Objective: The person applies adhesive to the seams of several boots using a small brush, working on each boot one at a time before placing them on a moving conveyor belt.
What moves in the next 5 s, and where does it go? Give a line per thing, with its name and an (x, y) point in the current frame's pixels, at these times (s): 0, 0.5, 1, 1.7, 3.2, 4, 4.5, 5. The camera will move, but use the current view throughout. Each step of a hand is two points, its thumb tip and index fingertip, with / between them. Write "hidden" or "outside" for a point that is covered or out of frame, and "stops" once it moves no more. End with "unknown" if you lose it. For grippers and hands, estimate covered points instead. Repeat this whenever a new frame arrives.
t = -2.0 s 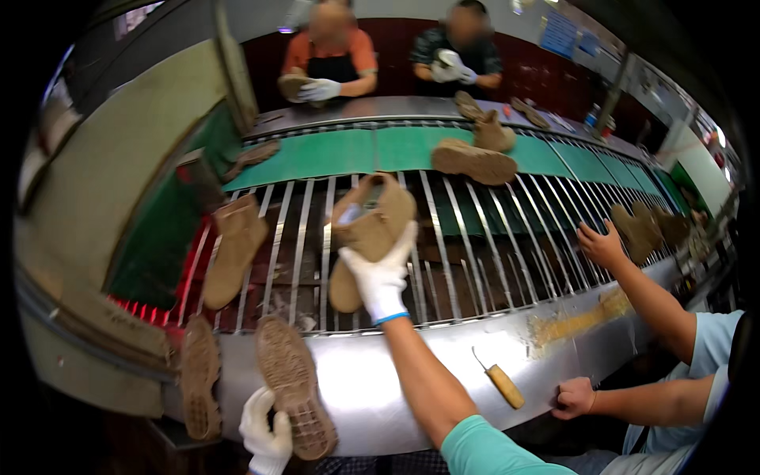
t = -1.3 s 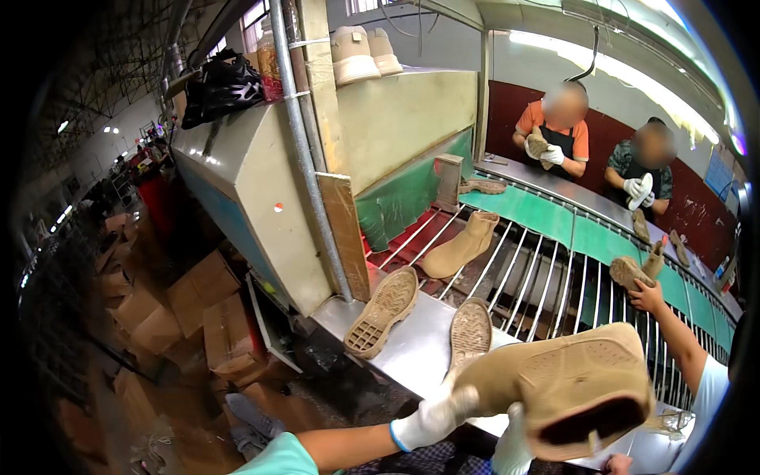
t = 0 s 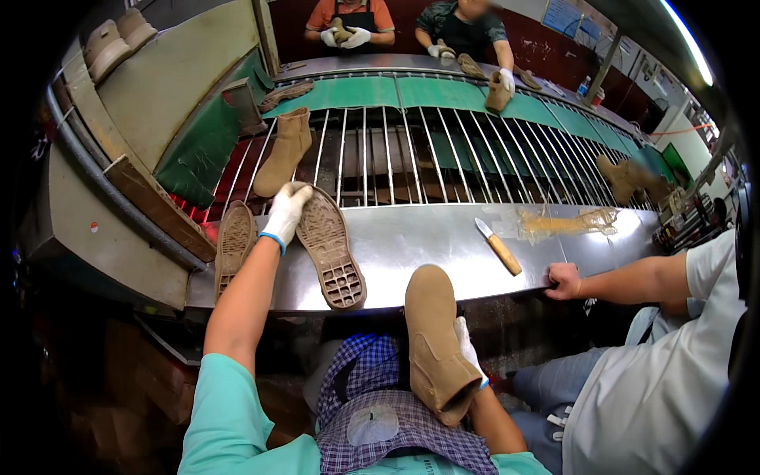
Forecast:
tan suede zip boot: (437, 342) (426, 337) (426, 333) (431, 334) (366, 322) (425, 247) (460, 285) (465, 370)
tan rubber sole: (328, 247) (332, 250) (332, 250) (332, 250) (332, 250) (332, 250) (332, 256) (427, 335)
left hand: (308, 187)/(307, 185) (317, 200)/(302, 175) (432, 230)/(420, 231) (446, 240)/(433, 250) (326, 240)/(384, 247) (385, 176)/(387, 179) (312, 204)/(298, 200) (432, 302)/(441, 272)
right hand: (459, 319)/(433, 318) (451, 315)/(431, 319) (450, 317)/(429, 317) (452, 321)/(417, 319) (405, 392)/(400, 316) (467, 222)/(429, 214) (478, 261)/(426, 266) (495, 335)/(445, 337)

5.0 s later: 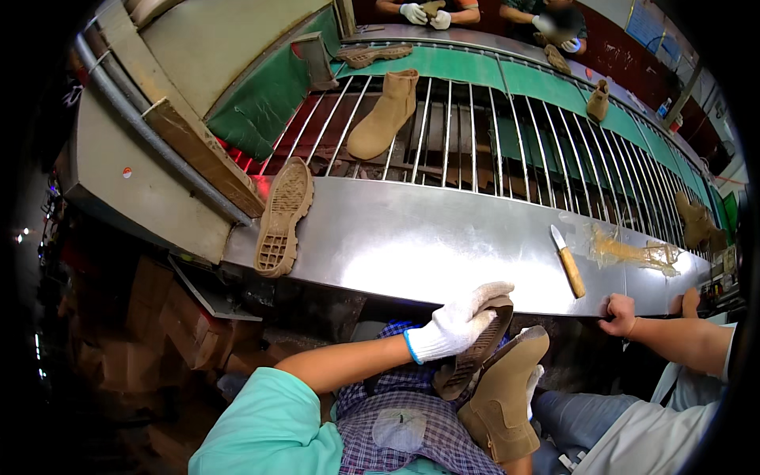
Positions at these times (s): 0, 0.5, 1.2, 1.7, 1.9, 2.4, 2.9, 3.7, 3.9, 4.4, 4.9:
tan suede zip boot: (503, 392) (491, 398) (478, 389) (485, 374) (470, 356) (462, 370) (452, 383) (444, 384) (446, 376) (420, 349) (428, 351)
tan rubber sole: (477, 348) (469, 345) (447, 342) (465, 307) (488, 265) (460, 315) (444, 323) (464, 323) (466, 315) (465, 316) (454, 306)
left hand: (492, 314)/(509, 282) (486, 385)/(502, 311) (474, 382)/(493, 318) (484, 364)/(507, 288) (499, 331)/(524, 249) (429, 351)/(433, 298) (475, 296)/(492, 277) (436, 345)/(463, 296) (433, 356)/(452, 293) (422, 314)/(441, 251) (433, 322)/(436, 279)
right hand: (544, 362)/(493, 351) (513, 371)/(475, 359) (493, 365)/(463, 360) (510, 351)/(481, 332) (503, 329)/(468, 311) (481, 323)/(493, 260) (475, 351)/(492, 281) (472, 337)/(486, 287) (477, 331)/(493, 270) (446, 338)/(475, 274) (463, 309)/(463, 285)

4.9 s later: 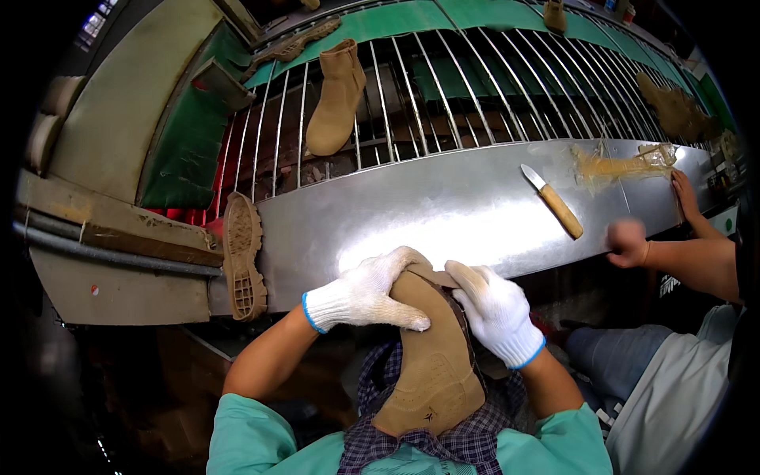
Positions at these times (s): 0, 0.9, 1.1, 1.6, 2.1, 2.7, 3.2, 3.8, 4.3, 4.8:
tan suede zip boot: (432, 356) (432, 372) (428, 373) (423, 375) (430, 373) (434, 389) (350, 277) (415, 258) (491, 241) (431, 187)
tan rubber sole: (451, 291) (460, 302) (458, 297) (450, 304) (446, 300) (438, 291) (454, 244) (504, 210) (538, 220) (475, 174)
left hand: (426, 326)/(419, 270) (447, 267)/(437, 271) (443, 261)/(431, 268) (439, 261)/(431, 269) (414, 258)/(412, 238) (361, 261)/(388, 234) (358, 326)/(338, 215) (417, 334)/(381, 186) (476, 307)/(455, 178) (426, 259)/(375, 169)
right hand: (459, 297)/(451, 271) (466, 320)/(463, 282) (467, 307)/(460, 279) (464, 361)/(461, 310) (418, 341)/(438, 252) (434, 357)/(450, 221) (523, 322)/(455, 119) (592, 221)/(530, 147) (549, 268)/(519, 194) (467, 167)/(451, 135)

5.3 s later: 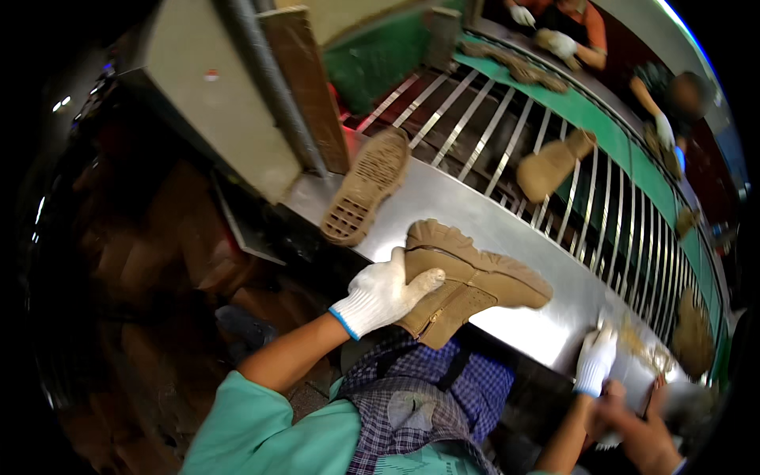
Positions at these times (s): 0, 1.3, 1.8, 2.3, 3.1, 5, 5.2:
tan suede zip boot: (457, 291) (509, 299) (503, 306) (508, 298) (502, 295) (486, 287) (496, 262)
tan rubber sole: (477, 259) (532, 275) (539, 275) (542, 267) (540, 262) (509, 257) (513, 226)
wooden-handled knife: (600, 327) (479, 296) (533, 299) (562, 294) (571, 303) (578, 311) hidden
left hand: (441, 282)/(398, 263) (494, 301)/(494, 251) (493, 299)/(514, 248) (495, 295)/(514, 259) (495, 291)/(524, 263) (441, 315)/(429, 261) (487, 281)/(461, 236)
right hand: (593, 333)/(600, 321) (487, 321)/(507, 316) (528, 311)/(547, 318) (546, 306)/(562, 309) (548, 310)/(563, 312) (563, 311)/(596, 284) (532, 291)/(562, 256)

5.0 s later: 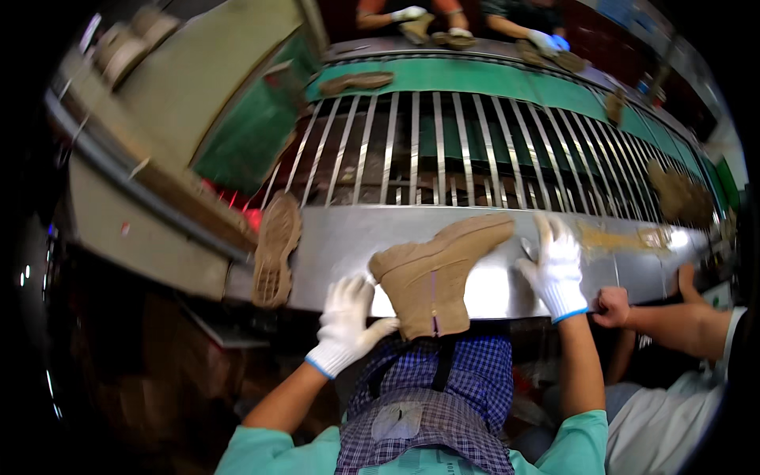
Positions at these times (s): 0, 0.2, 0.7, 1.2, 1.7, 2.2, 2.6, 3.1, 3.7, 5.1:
tan suede zip boot: (432, 279) (420, 252) (491, 192) (498, 204) (490, 274) (466, 329) (402, 244) (421, 266) (413, 299) (403, 289)
tan rubber sole: (439, 241) (422, 213) (511, 168) (523, 184) (501, 247) (487, 293) (412, 215) (442, 238) (449, 251) (442, 246)
wooden-handled knife: (530, 252) hidden hidden hidden hidden (543, 271) (543, 271) (543, 265) (469, 313) (440, 283)
left hand: (399, 324)/(370, 283) (402, 274)/(371, 247) (485, 229)/(463, 166) (491, 239)/(483, 172) (502, 329)/(529, 284) (492, 389)/(516, 374) (440, 304)/(452, 280) (421, 272)/(434, 213) (442, 291)/(459, 223) (427, 270)/(446, 218)
right hand: (525, 259)/(539, 216) (477, 259)/(489, 212) (528, 176)/(523, 140) (526, 200)/(523, 161) (545, 280)/(548, 258) (541, 317)/(529, 291) (455, 243)/(454, 224) (542, 278)/(549, 267) (471, 295)/(451, 300) (431, 281)/(425, 296)

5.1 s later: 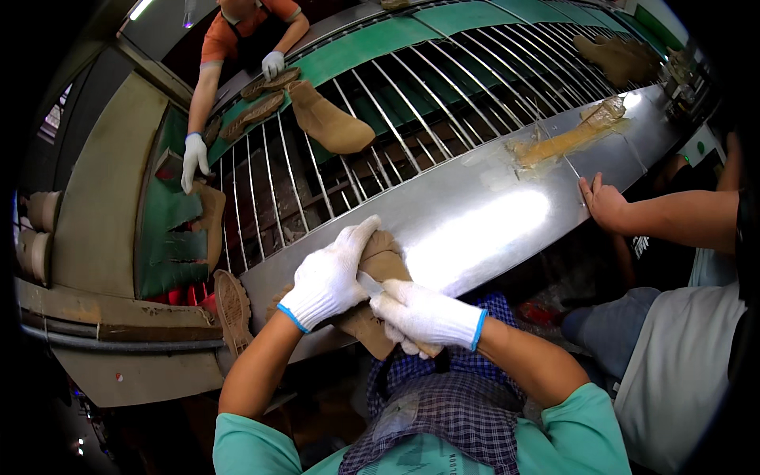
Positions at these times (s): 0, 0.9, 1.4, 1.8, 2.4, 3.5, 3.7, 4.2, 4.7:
tan suede zip boot: (366, 309) (376, 306) (364, 295) (369, 299) (367, 300) (404, 253) (450, 94) (439, 78) (439, 78)
tan rubber sole: (382, 247) (378, 250) (347, 262) (344, 268) (342, 268) (365, 263) hidden hidden hidden
wooden-handled knife: (386, 299) (409, 269) (450, 299) (381, 281) (404, 256) (485, 200) stops
left hand: (377, 282)/(371, 220) (384, 291)/(388, 234) (360, 248)/(370, 230) (318, 283)/(318, 258) (319, 283)/(315, 264) (301, 320)/(302, 297) (310, 314)/(302, 301) (315, 318)/(306, 312) (314, 317)/(304, 311)
right hand: (381, 296)/(386, 309) (405, 272)/(414, 293) (435, 296)/(426, 287) (388, 301)/(395, 286) (396, 263)/(421, 256) (453, 235)/(420, 247) (492, 93)/(471, 103) (339, 96)/(359, 72) (343, 100)/(358, 91)

